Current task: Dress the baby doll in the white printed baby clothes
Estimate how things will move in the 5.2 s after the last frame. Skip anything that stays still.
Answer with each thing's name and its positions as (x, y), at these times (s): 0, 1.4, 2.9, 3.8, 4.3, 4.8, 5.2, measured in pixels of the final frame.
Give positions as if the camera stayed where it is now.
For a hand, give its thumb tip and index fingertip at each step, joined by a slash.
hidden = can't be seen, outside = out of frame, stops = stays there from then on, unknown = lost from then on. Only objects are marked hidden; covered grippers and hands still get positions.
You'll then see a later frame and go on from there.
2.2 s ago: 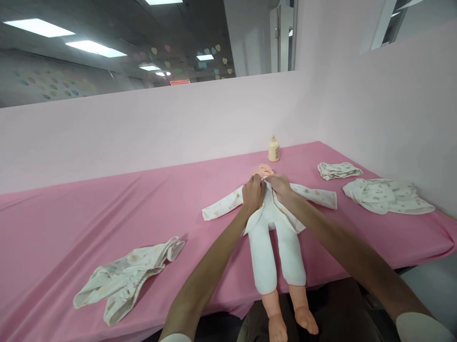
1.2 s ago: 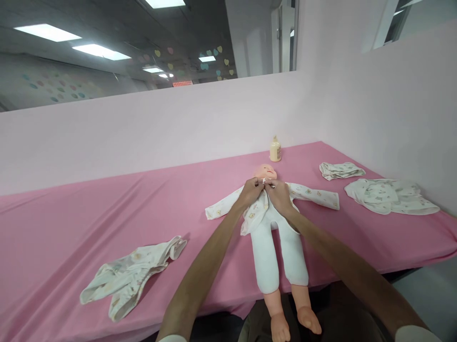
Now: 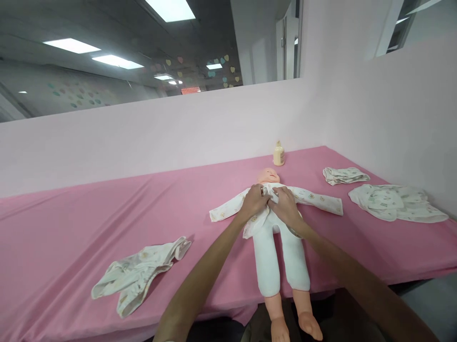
left hand: (266, 196)/(266, 194) (267, 196)/(269, 194) (269, 199)/(272, 202) (269, 195)/(267, 204) (262, 216)/(263, 213) (255, 210)/(256, 215) (263, 209)/(266, 209)
right hand: (271, 199)/(270, 191) (278, 194)/(274, 196) (276, 201)/(270, 199) (273, 204)/(268, 196) (281, 220)/(277, 218) (285, 218)/(277, 218) (288, 214)/(282, 218)

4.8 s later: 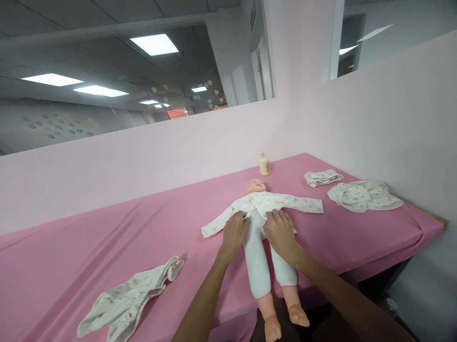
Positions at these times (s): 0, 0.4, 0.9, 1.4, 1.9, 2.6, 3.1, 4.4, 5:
white printed baby pants: (131, 298) (131, 298) (131, 298) (131, 298) (131, 298) (131, 298) (131, 298) (131, 298) (159, 273)
left hand: (244, 220)/(246, 224) (251, 217)/(254, 217) (258, 220)/(261, 223) (258, 222)/(262, 227) (261, 217)/(262, 226) (260, 216)/(261, 224) (249, 238)/(251, 231) (189, 267)/(198, 261) (131, 266)/(135, 262)
right hand: (272, 222)/(265, 224) (275, 219)/(270, 223) (270, 219)/(267, 224) (270, 224)/(263, 227) (269, 226)/(259, 227) (267, 226)/(259, 219) (283, 228)/(277, 228) (289, 211)/(287, 204) (279, 243)/(272, 231)

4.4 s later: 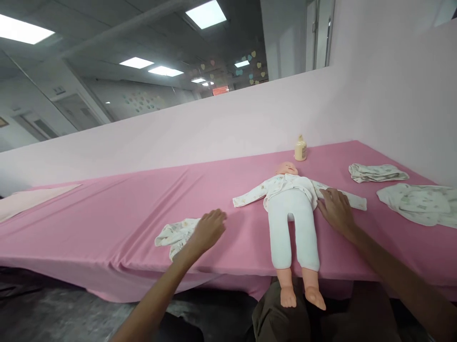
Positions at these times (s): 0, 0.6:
white printed baby pants: (176, 235) (200, 223)
left hand: (220, 224)/(227, 222) (182, 211)/(185, 209)
right hand: (320, 201)/(319, 193) (305, 228)/(300, 215)

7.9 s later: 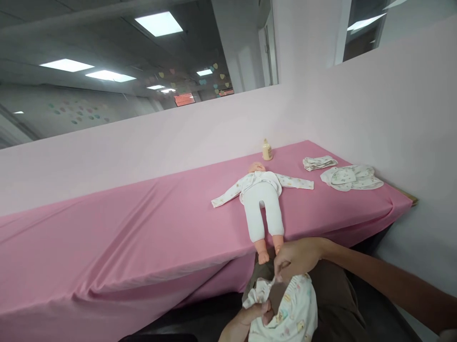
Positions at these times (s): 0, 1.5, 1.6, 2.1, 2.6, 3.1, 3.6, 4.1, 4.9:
white printed baby pants: (287, 309) (260, 271) (261, 274) (261, 269) (262, 265) (264, 266) (262, 255) (262, 249) (264, 254)
right hand: (281, 279)/(283, 284) (239, 263)/(238, 246) (244, 272)/(240, 251) (251, 251)/(245, 246) (257, 243)/(255, 241) (254, 253)/(258, 251) (260, 230)/(262, 228) (256, 226)/(255, 220) (271, 279)/(265, 258)

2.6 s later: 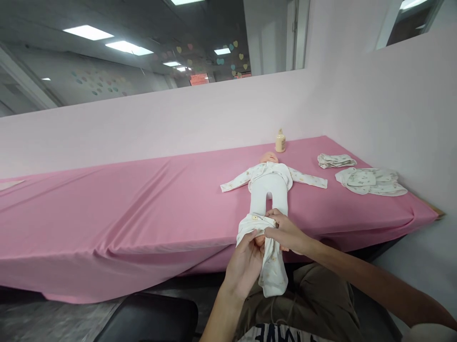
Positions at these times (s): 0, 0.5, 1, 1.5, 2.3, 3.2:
white printed baby pants: (268, 254) (270, 255) (268, 244) (267, 238) (269, 244) (276, 206)
left hand: (260, 230)/(258, 232) (259, 231)/(257, 236) (259, 238)/(260, 232) (253, 225)/(247, 215) (273, 222)/(267, 219) unknown
right hand: (264, 232)/(262, 229) (261, 242)/(265, 240) (269, 221)/(271, 219) (265, 216)/(263, 209) (272, 267)/(268, 247) (295, 193)/(296, 196)

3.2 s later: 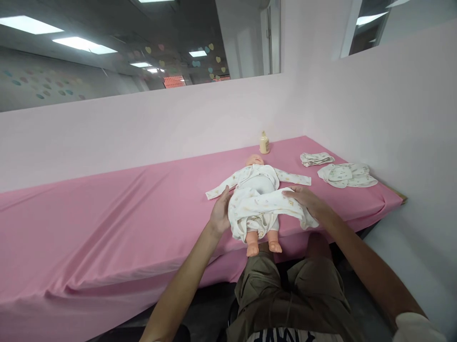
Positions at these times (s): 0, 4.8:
white printed baby pants: (266, 209) (269, 221)
right hand: (283, 194)/(284, 197) (282, 207)/(275, 213)

